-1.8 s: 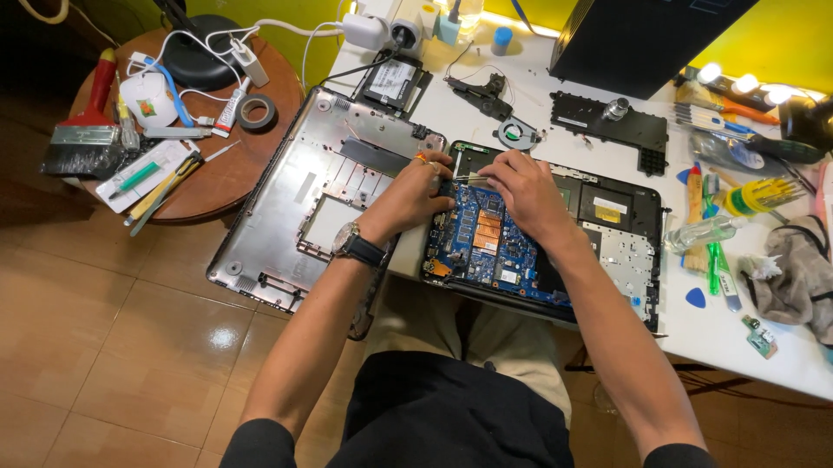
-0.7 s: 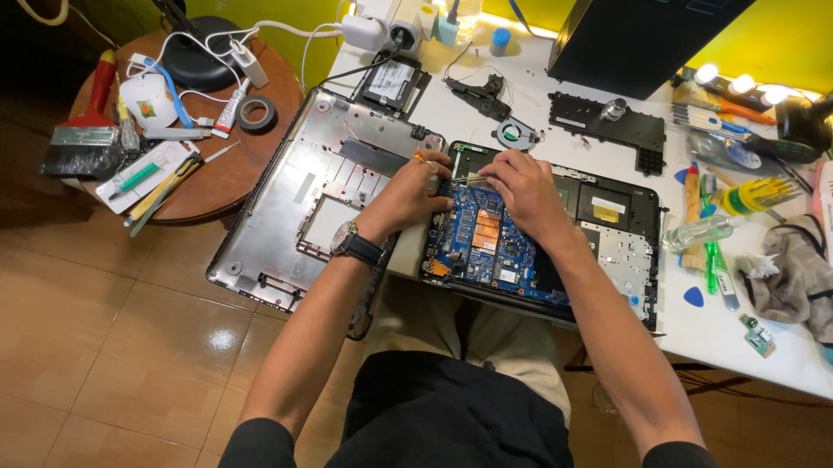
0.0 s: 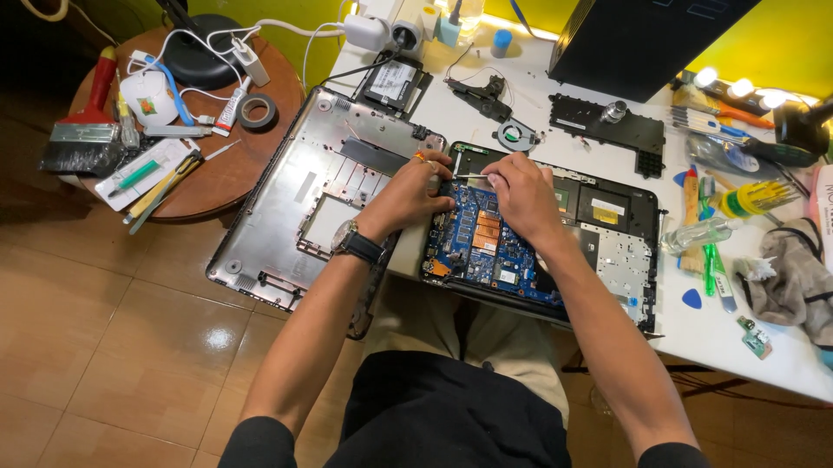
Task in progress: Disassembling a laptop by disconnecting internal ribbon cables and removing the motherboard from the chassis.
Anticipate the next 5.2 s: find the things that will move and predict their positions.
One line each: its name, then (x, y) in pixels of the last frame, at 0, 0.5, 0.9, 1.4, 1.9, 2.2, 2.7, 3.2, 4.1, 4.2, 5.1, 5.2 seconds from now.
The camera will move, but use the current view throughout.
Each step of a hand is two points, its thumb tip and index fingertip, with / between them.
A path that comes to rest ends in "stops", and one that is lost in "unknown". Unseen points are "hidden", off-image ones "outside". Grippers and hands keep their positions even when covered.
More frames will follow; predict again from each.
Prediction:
metal tweezers: (480, 178) (501, 187) (489, 194) (495, 193) (531, 253) (517, 260) (538, 278) (548, 286) (542, 281) (543, 279) (554, 286) (552, 289)
left hand: (454, 206)/(450, 179) (452, 203)/(453, 181) (441, 203)/(449, 181) (440, 205)/(453, 184) (450, 248)/(455, 236) (462, 274)/(459, 268) (455, 310)/(454, 295) (457, 308)/(456, 292) (454, 242)/(440, 227) (455, 238)/(438, 218) (444, 216)/(436, 199) (439, 220)/(440, 203)
right hand: (490, 175)/(484, 174) (494, 193)/(498, 181) (480, 209)/(488, 192) (485, 209)/(493, 185) (534, 259)/(531, 244) (524, 268)/(519, 258) (538, 286)/(538, 270) (548, 296)/(543, 278) (538, 294)/(540, 280) (540, 293)/(541, 277) (544, 307)/(540, 293) (544, 312)/(541, 299)

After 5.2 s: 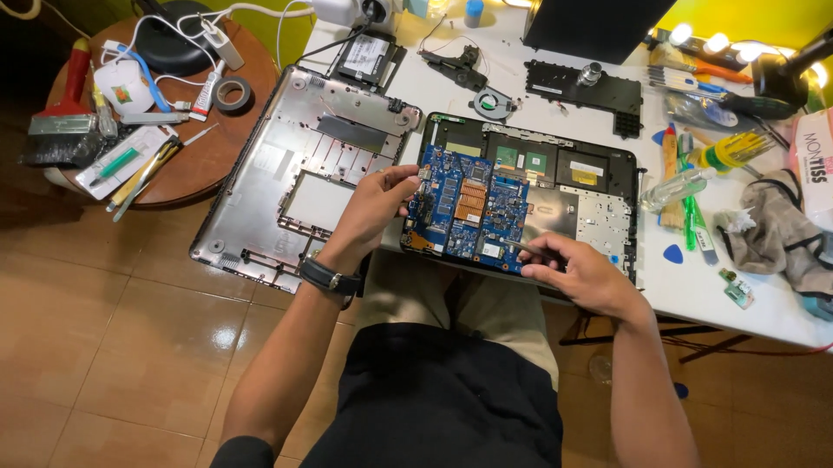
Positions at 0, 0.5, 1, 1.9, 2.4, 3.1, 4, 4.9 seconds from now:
blue laptop motherboard: (470, 205) (476, 213) (451, 290) (451, 289) (457, 247) (473, 195) (480, 185) (473, 198)
metal tweezers: (531, 250) (521, 263) (520, 296) (521, 288) (536, 253) (547, 248) (526, 241) (520, 249)
left hand: (414, 186)/(416, 171) (420, 193)/(424, 166) (389, 280)/(392, 274) (390, 279)/(393, 273) (393, 237)/(390, 222) (415, 176)/(410, 161) (434, 255)/(427, 233) (419, 251)/(431, 240)
right hand: (524, 272)/(521, 260) (517, 283)/(519, 275) (508, 295)/(511, 291) (510, 286)/(512, 282) (523, 258)/(518, 244) (540, 255)/(536, 242) (523, 247)/(521, 241) (517, 257)/(518, 249)

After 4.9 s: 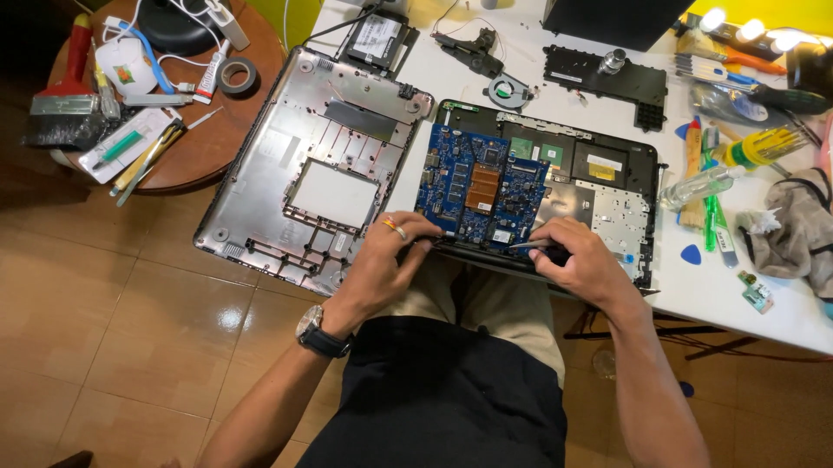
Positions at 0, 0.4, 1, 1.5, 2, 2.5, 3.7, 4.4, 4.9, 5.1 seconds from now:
metal tweezers: (531, 244) (531, 245) (529, 244) (538, 234) (533, 226) (533, 224) (562, 219) (546, 225) (537, 228) (536, 227)
left hand: (427, 245)/(440, 233) (416, 219)/(420, 185) (410, 216)/(424, 179) (413, 218)/(427, 182) stops
right hand: (528, 252)/(529, 244) (539, 256)/(530, 244) (533, 260)/(529, 240) (541, 239)/(532, 228) (532, 235)/(526, 224) (535, 238)/(531, 233) (568, 223)/(564, 213) (553, 221)/(549, 221) (545, 218)/(546, 223) (539, 217)/(545, 221)

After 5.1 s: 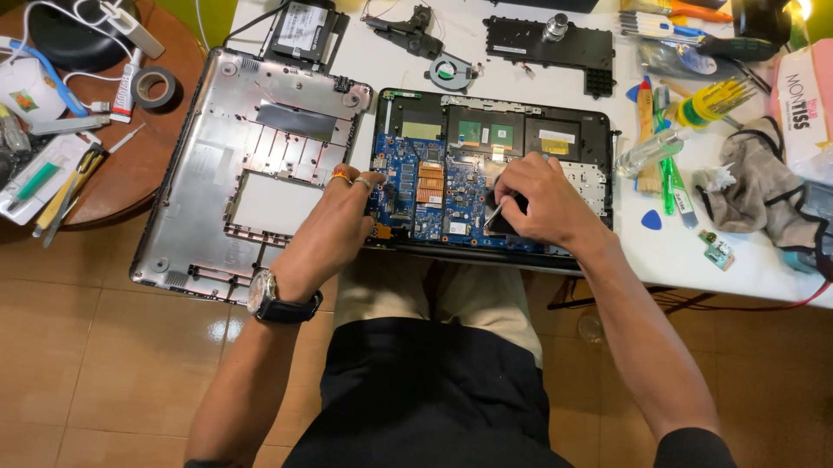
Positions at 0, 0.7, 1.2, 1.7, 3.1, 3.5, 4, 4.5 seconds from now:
metal tweezers: (497, 212) (497, 210) (509, 207) (516, 240) (529, 243) (522, 222) (499, 193) (507, 184)
left hand: (366, 223)/(379, 181) (428, 207)/(430, 139) (424, 206)/(434, 133) (422, 204)/(434, 135) (422, 205)/(435, 138) (424, 210)/(433, 144) (427, 210)/(429, 143) (430, 206)/(417, 130)
right hand: (499, 201)/(506, 204) (502, 197)/(507, 202) (505, 200)/(512, 195) (489, 227)/(487, 215) (493, 226)/(493, 226) (498, 190)/(489, 184) (476, 155)/(472, 153) (501, 118)/(495, 158)

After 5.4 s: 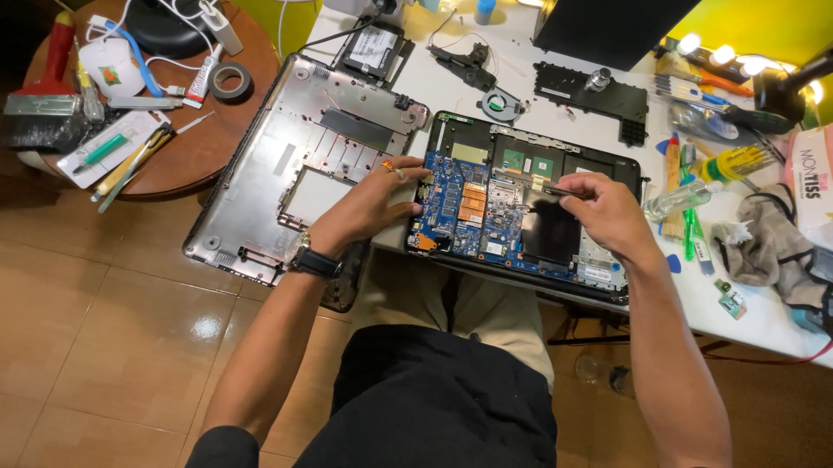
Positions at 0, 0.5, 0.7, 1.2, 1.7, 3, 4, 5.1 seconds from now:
metal tweezers: (540, 186) (532, 176) (539, 175) (533, 178) (518, 177) (476, 150) (462, 149) (531, 172)
left hand: (419, 210)/(429, 174) (418, 208)/(428, 174) (419, 208)/(428, 173) (420, 207)/(429, 173) (420, 207)/(428, 173) (425, 207)/(427, 174) (425, 207)/(425, 172) (438, 156)/(436, 151)
right hand: (567, 201)/(559, 188) (556, 177)/(551, 170) (561, 176)/(553, 168) (554, 176)/(545, 170) (536, 181)/(531, 178) (491, 154)/(483, 143) (473, 150)/(466, 149) (536, 178)/(538, 171)

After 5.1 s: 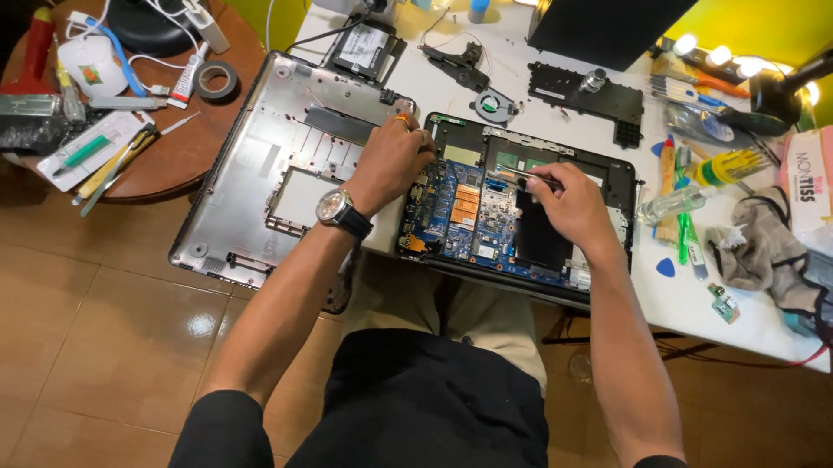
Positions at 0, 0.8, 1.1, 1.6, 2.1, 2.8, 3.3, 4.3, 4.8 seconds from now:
metal tweezers: (526, 175) (530, 246) (525, 259) (522, 250) (537, 195) stops
left hand: (431, 158)/(429, 154) (428, 154)/(424, 155) (423, 150)/(426, 153) (426, 157)/(428, 146) (410, 251)/(422, 197) (400, 241)/(421, 196) (396, 245)/(413, 198) stops
right hand: (530, 181)/(532, 174) (530, 260)/(530, 244) (521, 269)/(519, 255) (513, 256)/(519, 249) (497, 224)/(529, 218) stops

